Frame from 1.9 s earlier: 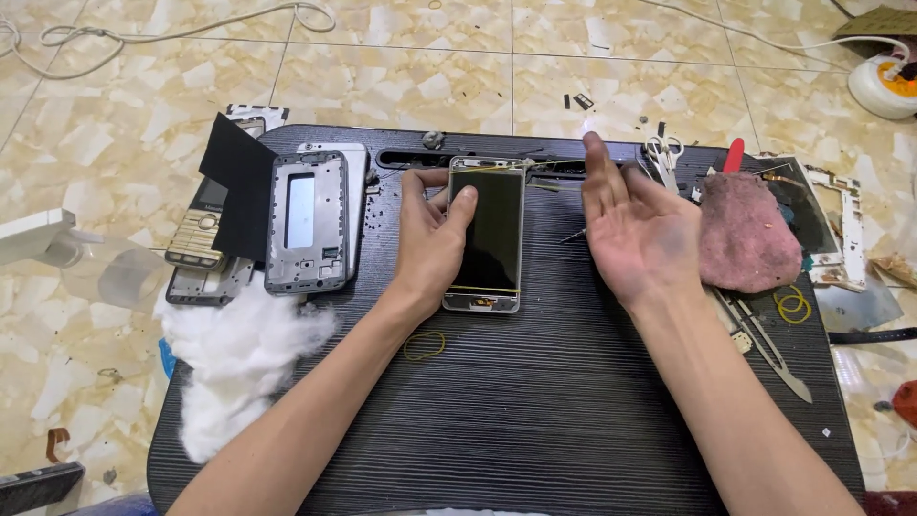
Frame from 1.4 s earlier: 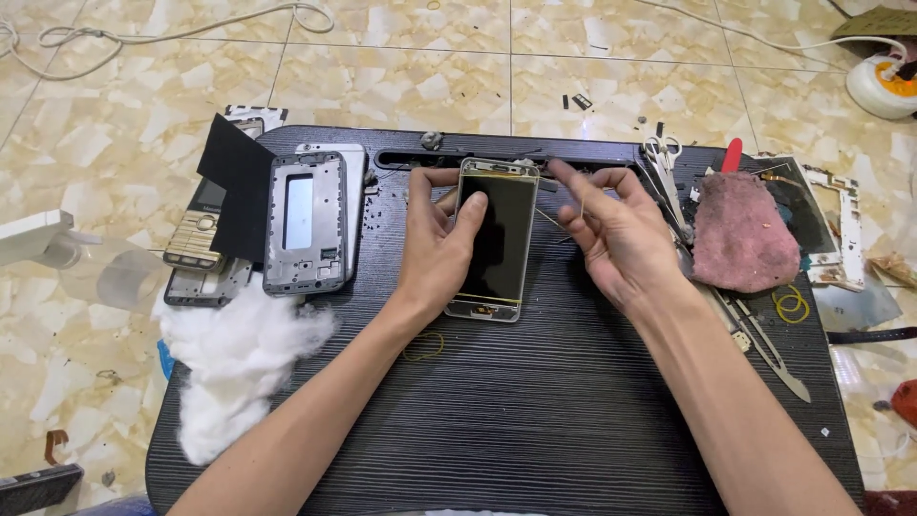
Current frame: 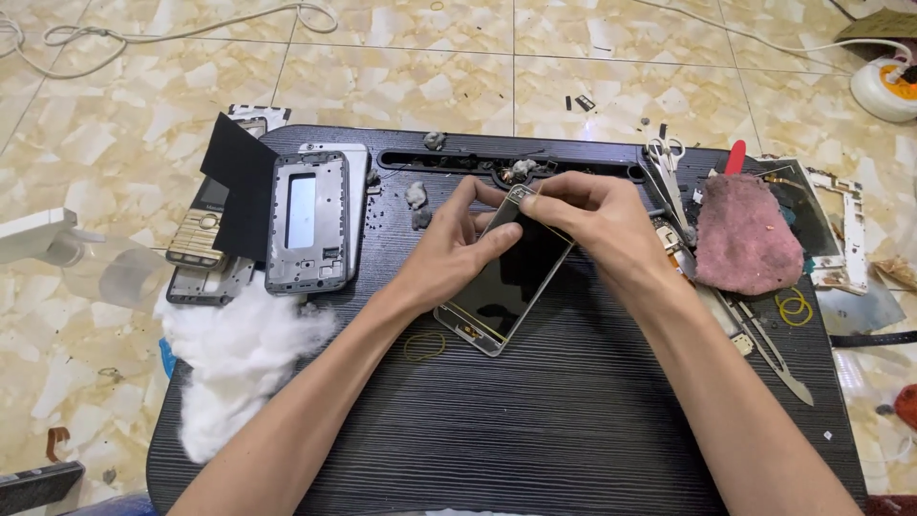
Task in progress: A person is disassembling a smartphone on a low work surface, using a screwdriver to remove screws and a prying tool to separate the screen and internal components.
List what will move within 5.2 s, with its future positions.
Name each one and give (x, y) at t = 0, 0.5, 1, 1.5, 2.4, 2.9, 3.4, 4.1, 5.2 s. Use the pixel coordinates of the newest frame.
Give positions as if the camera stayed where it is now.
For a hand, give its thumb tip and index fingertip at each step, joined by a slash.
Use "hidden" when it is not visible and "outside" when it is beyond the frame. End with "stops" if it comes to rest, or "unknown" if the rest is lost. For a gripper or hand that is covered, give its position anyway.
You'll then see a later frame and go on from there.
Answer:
silver smartphone with black screen: (507, 269) (511, 283) (502, 257) (503, 248) stops
yellow rubber band: (550, 226) (555, 237) (522, 196) (511, 187) stops
left hand: (510, 229)/(506, 206) (525, 241)/(519, 218) (500, 212)/(494, 187) (492, 204)/(480, 188) (495, 203)/(485, 186) (492, 202)/(480, 186) (497, 204)/(482, 193) (471, 184)/(478, 197) (472, 184)/(475, 189)
right hand: (527, 203)/(529, 194) (516, 208)/(524, 206) (539, 183)/(531, 175) (547, 187)/(538, 199) (554, 182)/(540, 199) (553, 194)/(545, 202) (542, 202)/(543, 207) (547, 196)/(537, 205) (553, 188)/(540, 194)

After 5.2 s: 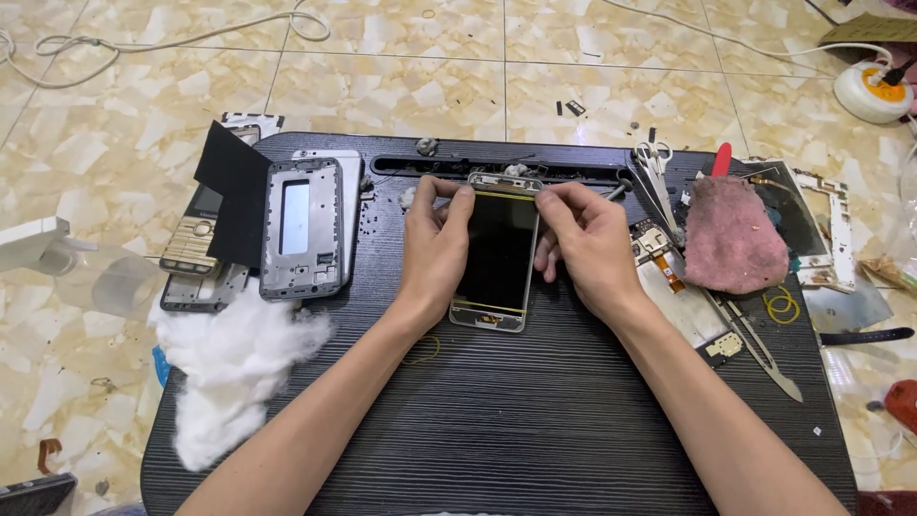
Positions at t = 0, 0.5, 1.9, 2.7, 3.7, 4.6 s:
silver smartphone with black screen: (496, 252) (502, 263) (518, 208) (511, 215) (497, 215) (509, 227)
yellow rubber band: (503, 195) (503, 206) (578, 216) (527, 267) (500, 274) (513, 285)
left hand: (465, 191)/(468, 196) (466, 209)/(467, 216) (490, 191)/(467, 178) (507, 196)/(477, 181) (491, 195)/(502, 190) (510, 217)/(465, 158)
right hand: (544, 194)/(532, 200) (541, 204)/(529, 211) (582, 222)/(583, 206) (545, 210)/(534, 218) (547, 225)/(541, 201) (552, 198)/(547, 176)

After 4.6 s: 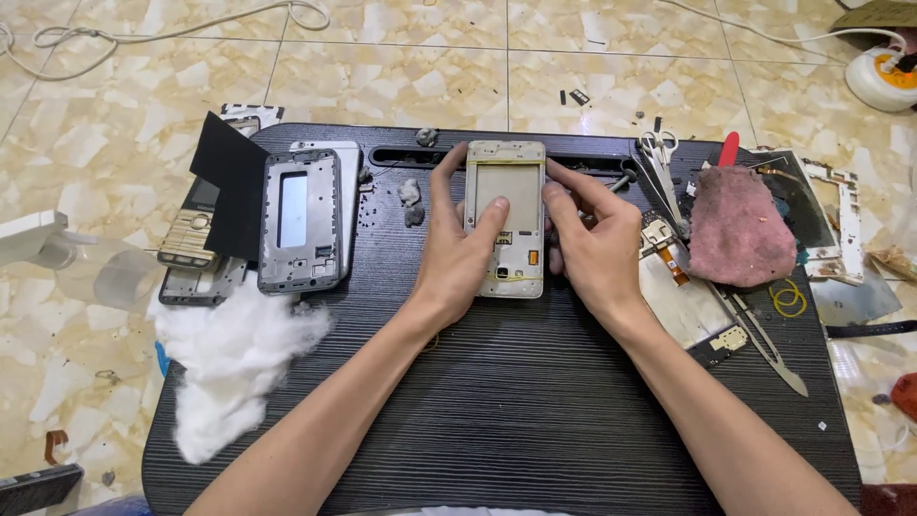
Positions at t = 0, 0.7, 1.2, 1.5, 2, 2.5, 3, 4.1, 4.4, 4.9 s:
silver smartphone with black screen: (506, 219) (508, 222) (507, 222) (488, 212) (490, 178) (392, 174) (301, 222) stops
yellow rubber band: (510, 278) (509, 284) (510, 283) (489, 267) (504, 254) (387, 229) (297, 271) stops
left hand: (506, 208)/(461, 148) (498, 199)/(470, 161) (492, 200)/(465, 167) (440, 174)/(463, 161) (434, 199)/(470, 177) (493, 260)/(498, 251) (533, 260)/(500, 199) (574, 331)/(572, 305) (606, 286)/(587, 248) (603, 269)/(591, 266)
right hand: (550, 189)/(545, 166) (558, 186)/(553, 171) (553, 188)/(553, 172) (479, 233)/(525, 194) (523, 197)/(508, 195) (427, 208)/(427, 156) (336, 238)/(348, 198) (574, 175)/(555, 175) (631, 146)/(608, 146) (601, 168)/(580, 167)

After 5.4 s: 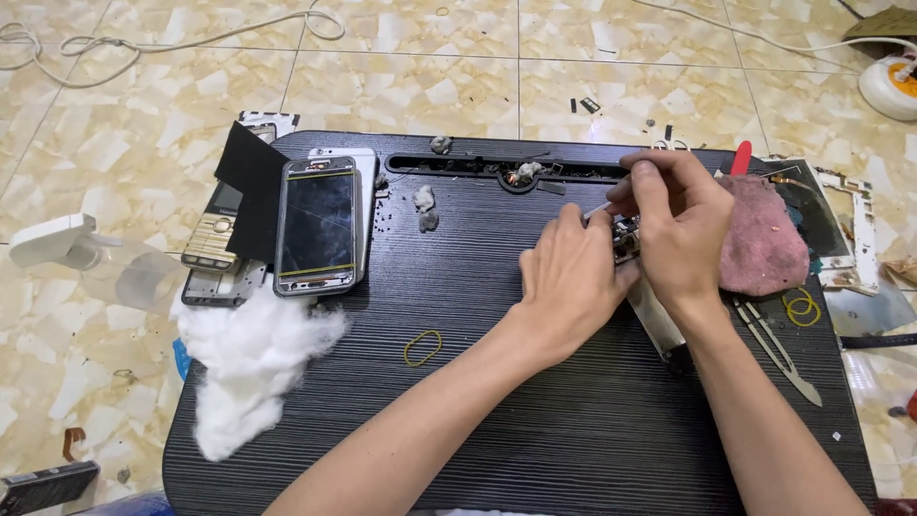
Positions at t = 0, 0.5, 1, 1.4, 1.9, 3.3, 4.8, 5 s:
black phone with exposed circuit board: (652, 294) (646, 297) (551, 243) (507, 257) (495, 246) (498, 252) (508, 284) (512, 282)
slim gray screwdriver: (599, 211) (599, 211) (599, 211) (579, 220) (599, 232) (632, 247) stops
left hand: (631, 269)/(598, 229) (616, 266)/(589, 222) (518, 205)/(502, 167) (510, 205)/(492, 161) (512, 208)/(471, 147) (502, 234)/(484, 162) (518, 250)/(504, 195) (521, 256)/(511, 205)
right hand: (642, 165)/(624, 164) (653, 160)/(636, 161) (630, 202)/(600, 185) (597, 224)/(578, 205) (613, 225)/(594, 228) (653, 187)/(701, 182) (534, 248)/(528, 228) (543, 247)/(535, 227)

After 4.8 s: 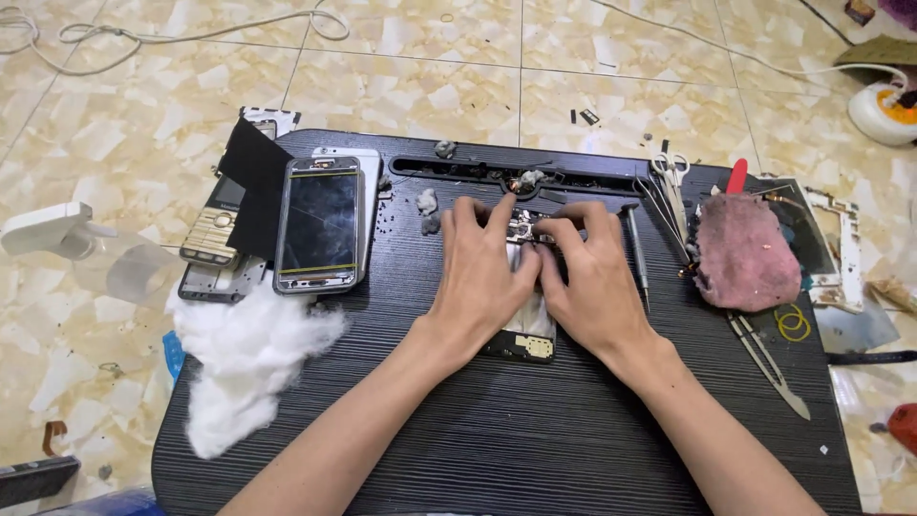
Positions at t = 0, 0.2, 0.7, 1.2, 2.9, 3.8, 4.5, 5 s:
black phone with exposed circuit board: (523, 287) (533, 284) (539, 283) (544, 286) (530, 279) (532, 277) (536, 277) (532, 270)
metal tweezers: hidden hidden hidden hidden hidden hidden (554, 215) (608, 239)
left hand: (526, 253)/(512, 198) (529, 259)/(520, 208) (531, 279)/(529, 238) (531, 287)/(530, 251) unknown
right hand: (542, 251)/(536, 231) (551, 250)/(543, 230) (548, 247)/(551, 231) (552, 247)/(555, 232) (541, 244)/(545, 229) (546, 242)/(549, 223) (567, 232)/(552, 201) (615, 202)/(613, 185)

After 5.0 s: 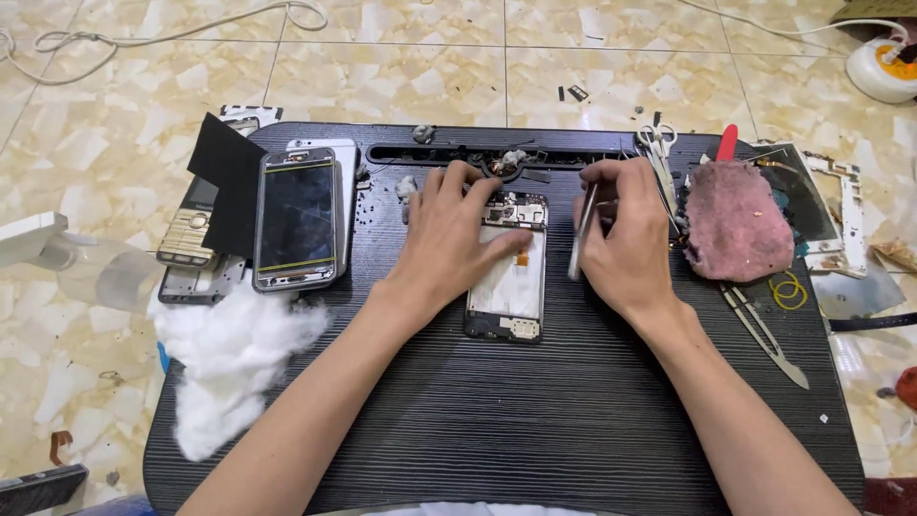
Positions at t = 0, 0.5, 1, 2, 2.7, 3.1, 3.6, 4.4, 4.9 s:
black phone with exposed circuit board: (509, 265) (514, 263) (514, 249) (519, 240) stops
metal tweezers: (582, 232) (583, 239) (595, 230) (583, 234) (603, 217) (601, 213) (614, 201) (604, 219) (598, 215)
left hand: (528, 231)/(496, 183) (518, 227)/(486, 183) (513, 202)/(482, 169) (519, 213)/(485, 168) (523, 215)/(492, 167) (523, 218)/(492, 161) (525, 220)/(498, 166) (513, 210)/(489, 156) (505, 201)/(487, 161)
right hand: (589, 194)/(585, 176) (548, 203)/(546, 192) (552, 197)/(547, 181) (544, 214)/(556, 206) (558, 203)/(571, 192) (561, 199)/(573, 185) (567, 181)/(571, 172) (563, 212)/(573, 199) (555, 215)/(568, 201)

